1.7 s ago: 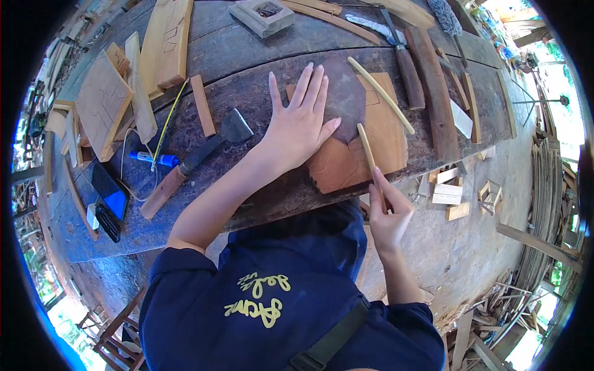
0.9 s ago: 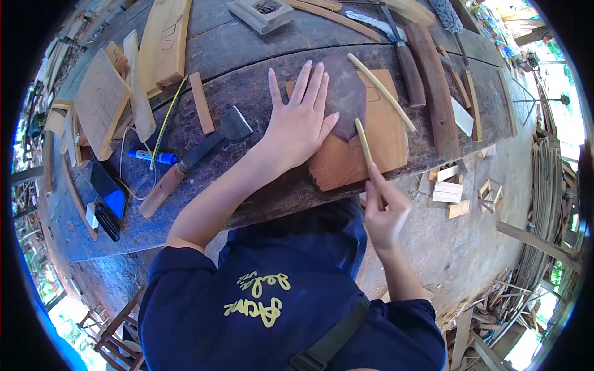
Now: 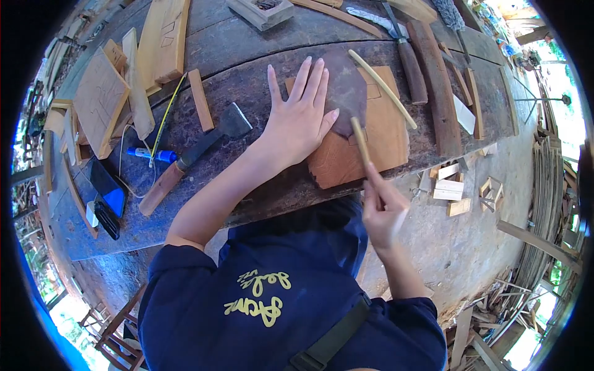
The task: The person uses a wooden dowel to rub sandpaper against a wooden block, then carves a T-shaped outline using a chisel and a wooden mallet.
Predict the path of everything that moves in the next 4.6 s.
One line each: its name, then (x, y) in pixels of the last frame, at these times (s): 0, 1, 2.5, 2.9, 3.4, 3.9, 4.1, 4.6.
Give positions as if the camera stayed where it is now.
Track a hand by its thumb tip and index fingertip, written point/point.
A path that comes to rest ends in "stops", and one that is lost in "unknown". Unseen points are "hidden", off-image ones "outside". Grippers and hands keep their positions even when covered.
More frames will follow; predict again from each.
light wooden dowel: (364, 152) (358, 150) (365, 142) (355, 148) (356, 149) (365, 144) (361, 146) (351, 147)
right hand: (367, 184)/(370, 162) (364, 182)/(365, 160) (371, 172)/(374, 150) (361, 181)/(361, 159) (363, 179)/(366, 157) (366, 173)/(370, 155) (367, 175)/(370, 156) (358, 175)/(359, 157)

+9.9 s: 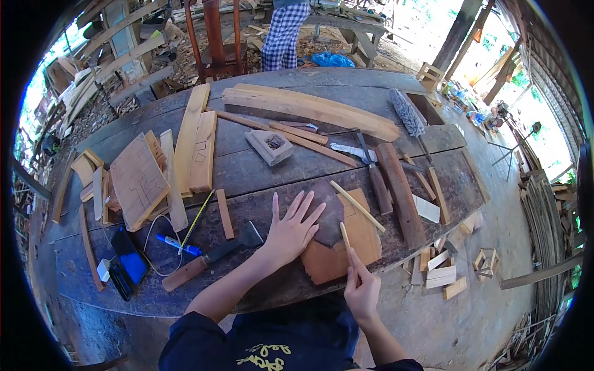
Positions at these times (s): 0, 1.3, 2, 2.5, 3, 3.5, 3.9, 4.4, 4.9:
light wooden dowel: (348, 247) (335, 253) (341, 250) (340, 248) (339, 251) (344, 254) stops
right hand: (346, 271)/(349, 249) (339, 278)/(340, 256) (346, 271)/(349, 249) (344, 268)/(343, 249) (344, 273)/(344, 253) (349, 275)/(350, 255) (351, 275)/(352, 256) (351, 276)/(347, 261) (352, 271)/(336, 266)

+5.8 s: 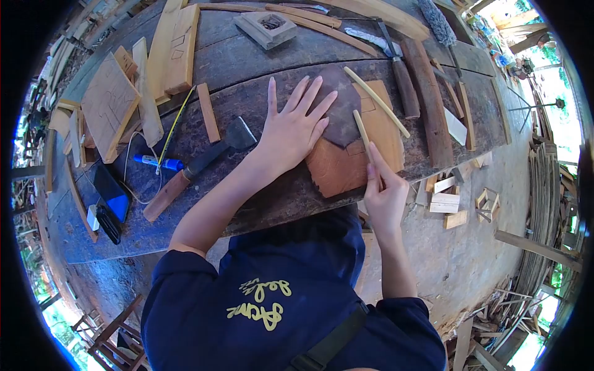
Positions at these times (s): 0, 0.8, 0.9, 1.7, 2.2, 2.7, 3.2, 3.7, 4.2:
light wooden dowel: (367, 144) (406, 144) (395, 145) (390, 143) (380, 123) (405, 118) (403, 132) (400, 145) (389, 138)
dark sandpaper piece: hidden (341, 111) (340, 109) (335, 101) (309, 81) (354, 134) (355, 133) (357, 133) (353, 129)
flat wooden block with T-shaped outline: (357, 142) (357, 142) (357, 142) (357, 142) (357, 142) (370, 132) (380, 142) (366, 141) (352, 138)
right hand: (369, 169)/(369, 146) (407, 179)/(414, 159) (403, 180)/(409, 159) (399, 171)/(392, 158) (392, 148)/(388, 137) (410, 148)/(409, 138) (405, 164)/(410, 149) (402, 179)/(403, 166) (399, 166)/(402, 151)

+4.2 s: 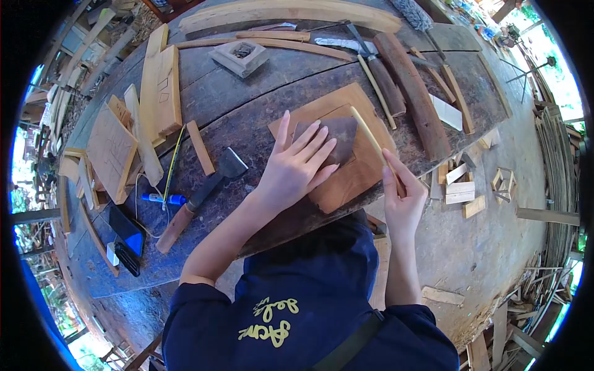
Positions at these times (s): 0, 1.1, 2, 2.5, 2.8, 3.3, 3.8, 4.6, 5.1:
light wooden dowel: (372, 141) (354, 144) (358, 141) (361, 137) (355, 138) (344, 139) (358, 135) (344, 141) (343, 137)
left hand: (329, 166)/(329, 141) (322, 151)/(327, 124) (321, 152)/(326, 124) unknown
right hand: (389, 167)/(389, 151) (362, 174)/(361, 151) (365, 163)/(367, 143) (367, 163)/(369, 140) (362, 166)/(363, 141) (353, 172)/(356, 145) (364, 166)/(368, 141) (352, 173)/(354, 147) (347, 173)/(348, 142)

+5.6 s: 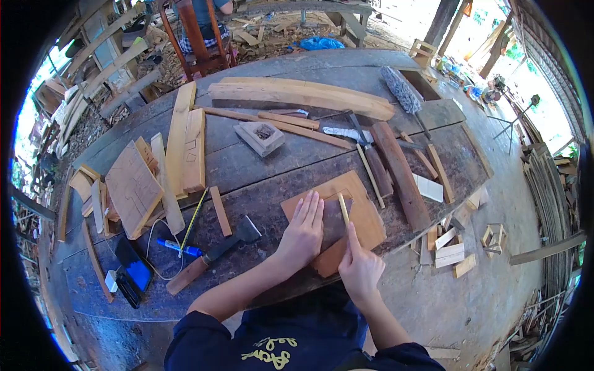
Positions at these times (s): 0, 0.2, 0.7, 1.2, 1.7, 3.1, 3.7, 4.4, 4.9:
light wooden dowel: (346, 219) (344, 211) (346, 221) (346, 215) (345, 220) (334, 221) (333, 228) (339, 242) (343, 228)
right hand: (347, 250)/(351, 223) (345, 242)/(350, 213) (348, 251)/(352, 224) (348, 244)/(351, 217) (346, 250)/(350, 223) (335, 249)/(338, 223) (337, 257)/(337, 231) (338, 262)/(345, 243) (344, 246)/(347, 231)

